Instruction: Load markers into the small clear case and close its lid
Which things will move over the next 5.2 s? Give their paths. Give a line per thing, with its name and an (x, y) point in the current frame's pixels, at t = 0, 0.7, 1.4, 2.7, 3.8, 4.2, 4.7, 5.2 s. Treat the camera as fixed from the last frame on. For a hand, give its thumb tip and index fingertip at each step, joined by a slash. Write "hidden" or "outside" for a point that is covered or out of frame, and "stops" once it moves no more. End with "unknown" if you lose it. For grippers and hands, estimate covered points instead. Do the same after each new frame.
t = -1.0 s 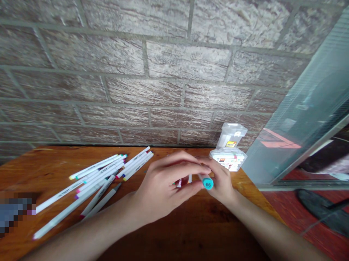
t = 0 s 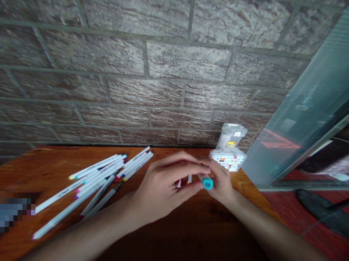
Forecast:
white marker with teal ends: (206, 181) (206, 181) (206, 182) (206, 181) (192, 156) (184, 132) (177, 152) (177, 163)
left hand: (203, 180)/(210, 175) (202, 179)/(211, 174) (203, 179)/(211, 175) (203, 180)/(209, 173) (185, 159)/(189, 150) (168, 143)/(172, 137) (179, 150)/(176, 155) (177, 152)/(177, 158)
right hand: (198, 170)/(196, 163) (198, 170)/(195, 163) (198, 170)/(195, 163) (198, 170)/(195, 163) (203, 165)/(200, 159) (192, 130)/(194, 124) (173, 152)/(169, 149) (173, 163)/(162, 157)

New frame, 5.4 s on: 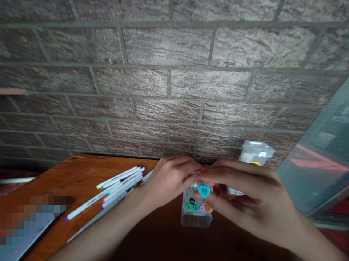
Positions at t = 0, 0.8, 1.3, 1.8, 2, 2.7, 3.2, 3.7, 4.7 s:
white marker with teal ends: (203, 188) (203, 189) (202, 189) (202, 189) (202, 189) (202, 188) (215, 160) (211, 161) (203, 156)
left hand: (200, 174)/(199, 180) (200, 176)/(200, 179) (200, 176)/(200, 178) (200, 176)/(201, 176) (200, 176)/(200, 177) (199, 176)/(200, 176) (194, 168)/(196, 164) (196, 170)/(194, 169) (194, 161)/(194, 156)
right hand: (202, 192)/(194, 186) (204, 191)/(196, 186) (203, 192)/(196, 185) (203, 190)/(196, 185) (204, 192)/(196, 188) (205, 191)/(195, 185) (223, 163)/(224, 156) (216, 165)/(216, 159) (221, 160)/(219, 155)

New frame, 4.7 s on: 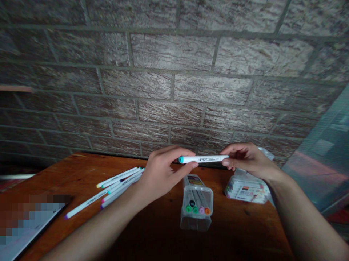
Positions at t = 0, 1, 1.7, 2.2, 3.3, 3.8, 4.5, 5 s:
white marker with teal ends: (204, 159) (213, 157) (213, 154) (213, 153) (209, 152) (213, 155) (232, 203) (211, 211)
left hand: (195, 163)/(195, 159) (191, 162)/(192, 160) (193, 161)/(196, 158) (193, 160)/(197, 153) (187, 153)/(192, 148) (188, 153)/(191, 156) (191, 158)/(194, 154) (191, 161)/(194, 156)
right hand: (221, 164)/(219, 159) (231, 163)/(233, 153) (232, 151)/(230, 148) (232, 156)/(229, 146) (224, 163)/(222, 154) (229, 161)/(228, 154) (253, 215)/(251, 209) (222, 220)/(213, 214)

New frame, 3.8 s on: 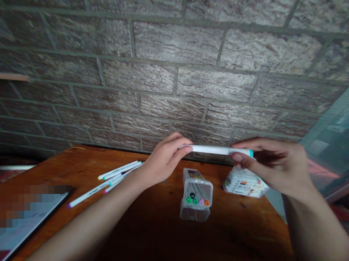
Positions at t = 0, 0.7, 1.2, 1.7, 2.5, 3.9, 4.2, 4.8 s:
white marker with teal ends: (215, 150) (233, 195) (212, 203) (201, 203) (199, 198) (197, 194) stops
left hand: (190, 148)/(194, 150) (193, 152)/(196, 149) (193, 155)/(197, 150) (194, 158)/(197, 151) (193, 159)/(198, 153) (187, 161)/(190, 159) (170, 170)/(170, 175) (173, 189)/(169, 198)
right hand: (232, 156)/(231, 148) (253, 206)/(251, 201) (222, 210)/(214, 205) (207, 209)/(199, 207) (202, 205)/(197, 199) (215, 186)/(219, 204) (231, 168)/(223, 178) (210, 178)/(212, 190)

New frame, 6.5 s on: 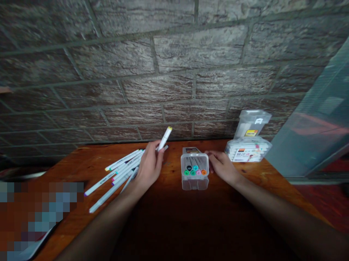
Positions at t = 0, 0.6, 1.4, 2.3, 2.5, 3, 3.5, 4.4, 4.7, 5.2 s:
white marker with yellow ends: (163, 141) (187, 160) (196, 165) (191, 163) (190, 162) (197, 162) (195, 162) (190, 163) stops
left hand: (162, 151)/(162, 143) (177, 169)/(187, 159) (179, 168)/(185, 164) (181, 170)/(183, 163) (181, 169)/(183, 164) (182, 168)/(183, 165) (180, 166)/(183, 164) (180, 166)/(185, 165) (183, 169)/(186, 166) (187, 173)/(186, 166)
right hand: (206, 152)/(207, 163) (226, 153)/(213, 152) (220, 168)/(217, 161) (218, 168)/(216, 163) (217, 168)/(215, 162) (214, 171)/(213, 165) (216, 165)/(211, 164) (216, 166)/(213, 164) (217, 166)/(212, 163) (213, 171)/(212, 164)

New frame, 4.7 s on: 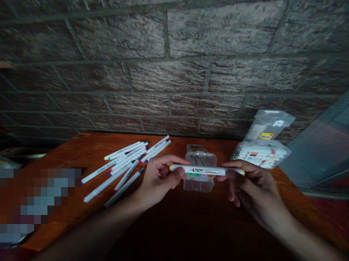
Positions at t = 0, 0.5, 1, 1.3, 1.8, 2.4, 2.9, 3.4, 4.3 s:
white marker with yellow ends: (207, 170) (207, 170) (207, 171) (206, 170) (206, 171) (207, 169) (204, 165) stops
left hand: (187, 170)/(190, 165) (191, 174)/(191, 166) (189, 170)/(190, 166) (184, 167)/(188, 163) (188, 169)/(189, 166) (184, 166)/(189, 163) (178, 161)/(187, 158) (175, 157)/(185, 154) (173, 158)/(185, 156)
right hand: (228, 171)/(221, 165) (222, 176)/(220, 167) (220, 176)/(221, 172) (226, 171)/(220, 168) (223, 172)/(221, 170) (229, 169)/(223, 166) (232, 165)/(226, 163) (235, 164)/(225, 160) (238, 164)/(226, 159)

